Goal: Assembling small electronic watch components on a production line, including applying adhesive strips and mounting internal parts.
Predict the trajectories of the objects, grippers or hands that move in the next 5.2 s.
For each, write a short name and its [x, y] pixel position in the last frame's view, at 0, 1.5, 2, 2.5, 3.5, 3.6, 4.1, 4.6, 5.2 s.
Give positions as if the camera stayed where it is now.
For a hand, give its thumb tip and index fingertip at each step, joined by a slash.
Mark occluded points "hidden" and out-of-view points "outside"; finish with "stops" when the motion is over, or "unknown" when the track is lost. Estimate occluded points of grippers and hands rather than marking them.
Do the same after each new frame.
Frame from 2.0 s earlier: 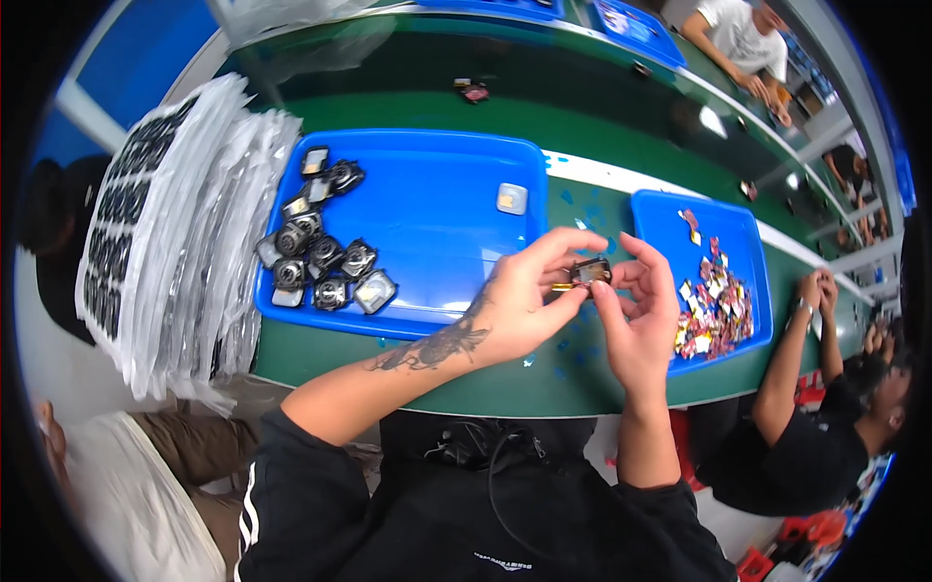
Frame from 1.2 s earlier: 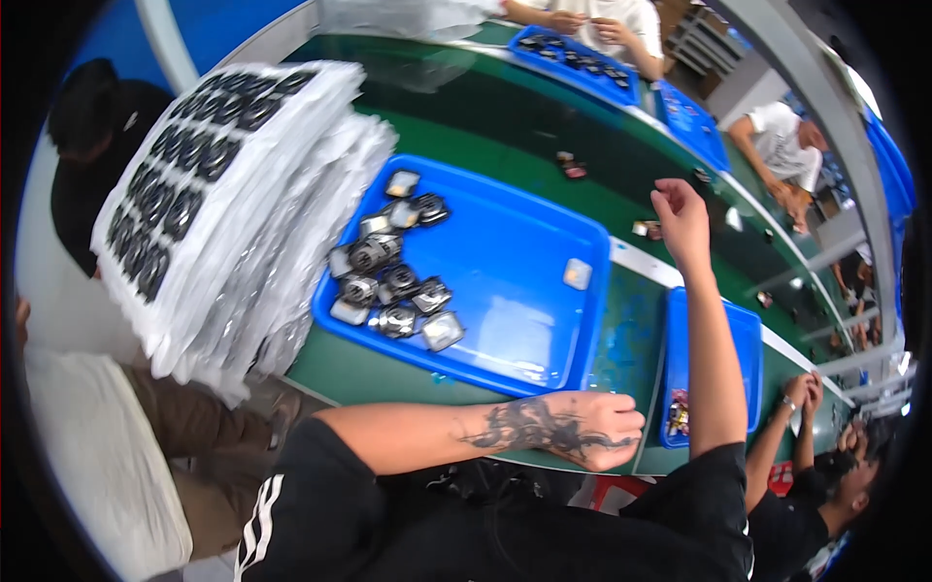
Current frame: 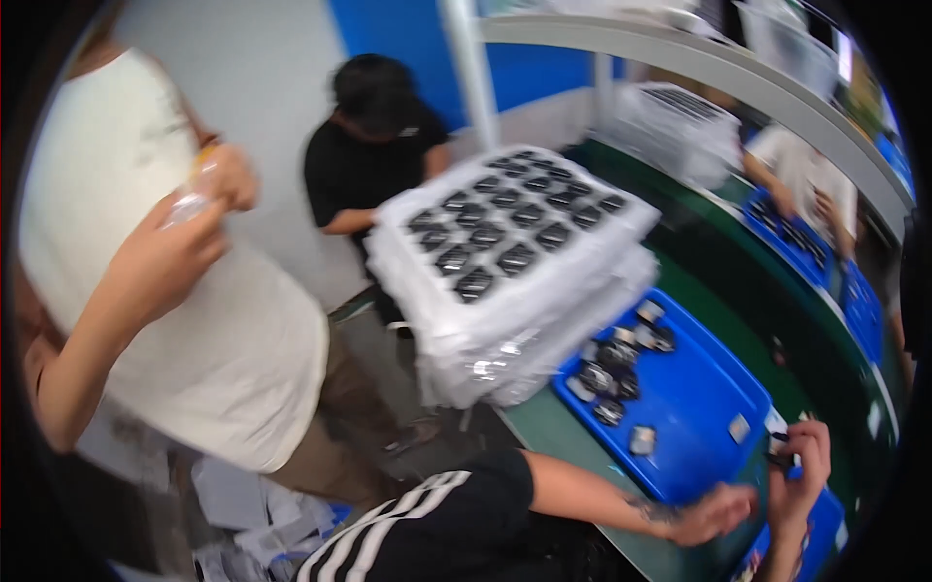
black watch case: [782, 455] [735, 472] [739, 468] [736, 486] [734, 479] [735, 476] [748, 475] [751, 481] [751, 483]
red circuit board with battery: hidden [793, 511] [740, 500] [734, 508] [733, 504] [734, 506] [731, 493] stops
left hand: [740, 519]/[729, 525] [730, 478]/[743, 467] [726, 508]/[733, 497] [718, 512]/[728, 505] [719, 499]/[733, 494] [721, 508]/[730, 499] [729, 487]/[752, 457] [725, 496]/[754, 467] [723, 496]/[756, 467]
right hand: [770, 459]/[782, 450] [790, 517]/[794, 512] [743, 504]/[748, 496] [744, 503]/[735, 510] [728, 511]/[740, 496] [729, 511]/[740, 498] [734, 500]/[744, 487] stops

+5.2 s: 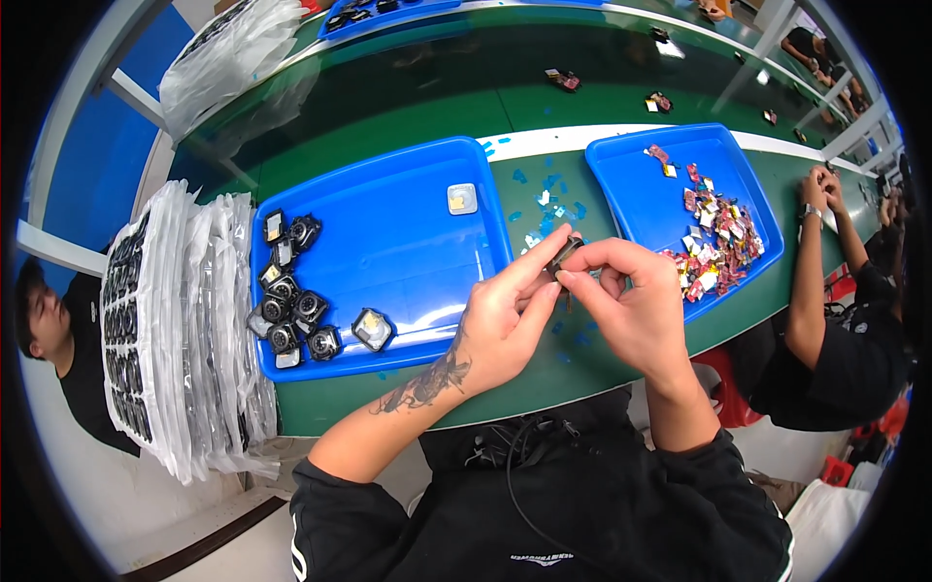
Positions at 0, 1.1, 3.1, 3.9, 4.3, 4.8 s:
black watch case: [565, 255] [547, 242] [552, 274] [558, 271] [531, 259] [557, 265]
red circuit board with battery: [562, 274] [570, 276] [548, 279] [549, 276] [525, 263] hidden
left hand: [553, 289]/[561, 225] [537, 262]/[541, 206] [551, 301]/[542, 244] [561, 288]/[555, 244] [544, 271]/[531, 226] [562, 269]/[560, 223]
right hand: [572, 276]/[575, 266] [591, 278]/[601, 233] [571, 295]/[590, 243] [571, 287]/[585, 235] outside unknown

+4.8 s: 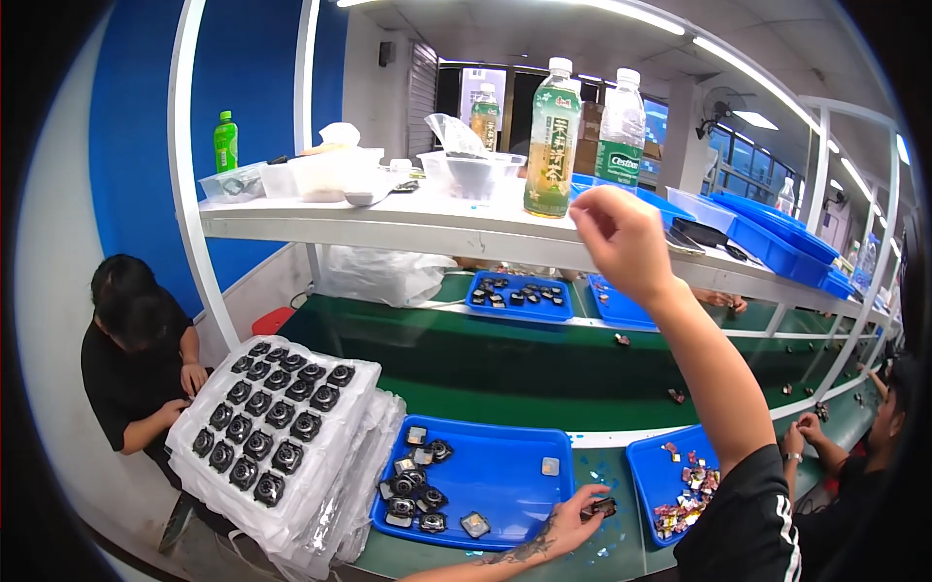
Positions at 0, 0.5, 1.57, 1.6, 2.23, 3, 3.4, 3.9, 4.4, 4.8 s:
black watch case: [601, 508] [609, 506] [581, 485] [584, 482] [557, 509] [555, 524] stops
clear labeled zip bag of black parts: [465, 154] [461, 153] [651, 359] [667, 384] [648, 507] [645, 511] [654, 513] [659, 509] [689, 511] [681, 514]
left hand: [601, 513]/[606, 487] [607, 511]/[614, 484] [600, 499]/[593, 474] [598, 493]/[591, 467] [554, 516]/[558, 496] [567, 501]/[563, 493] [658, 509]/[643, 518] [655, 510]/[646, 523] [679, 517]/[676, 504] [652, 500]/[654, 501]
right hand: [582, 217]/[584, 212] [467, 132]/[471, 127] [680, 373]/[681, 339] [692, 404]/[696, 375] [661, 539]/[695, 504] [679, 499]/[677, 505] [656, 521]/[658, 522] [685, 502]/[689, 494] [678, 520]/[675, 503] [683, 519]/[683, 511]

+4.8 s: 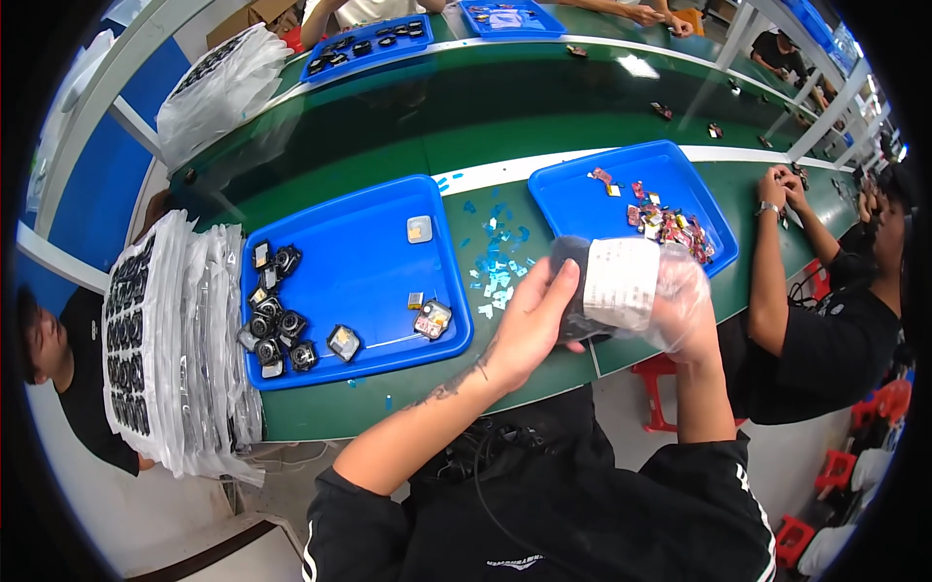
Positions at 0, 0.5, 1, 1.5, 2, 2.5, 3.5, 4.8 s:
black watch case: [433, 320] [433, 320] [433, 320] [433, 320] [433, 320] [433, 320] [433, 320] [488, 317]
clear labeled zip bag of black parts: [626, 288] [606, 290] [577, 258] [600, 314] [574, 326] [416, 165] hidden hidden
left hand: [571, 263]/[584, 262] [545, 271]/[574, 260] [523, 285]/[525, 253] [577, 330]/[571, 262] [541, 339]/[536, 320] [334, 242]/[343, 227] [366, 269]/[346, 252] [493, 323]/[500, 309]
right hand: [634, 294]/[632, 279] [621, 300]/[633, 278] [659, 287]/[659, 288] [630, 338]/[638, 332] [604, 337]/[609, 325] [700, 282]/[686, 285] [629, 374]/[623, 376] [540, 284]/[533, 275]

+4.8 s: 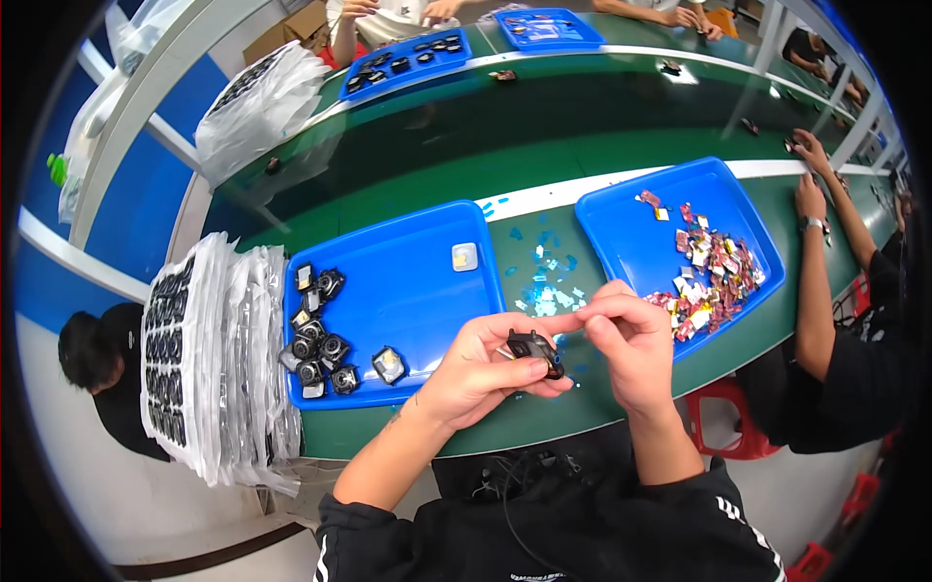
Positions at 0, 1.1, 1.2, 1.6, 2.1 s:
black watch case: [534, 354] [543, 345] [539, 326] [538, 313] [544, 306]
small black adhesive pad: [581, 314] [579, 323] [576, 322] [562, 314] [557, 301]
left hand: [539, 361]/[547, 346] [547, 350]/[551, 333] [549, 338]/[549, 320] [546, 331]/[537, 297] [551, 332]/[513, 271]
right hand: [589, 320]/[582, 311] [585, 326]/[591, 315] [593, 337]/[599, 328] [566, 324]/[569, 314] [566, 303]/[566, 297]

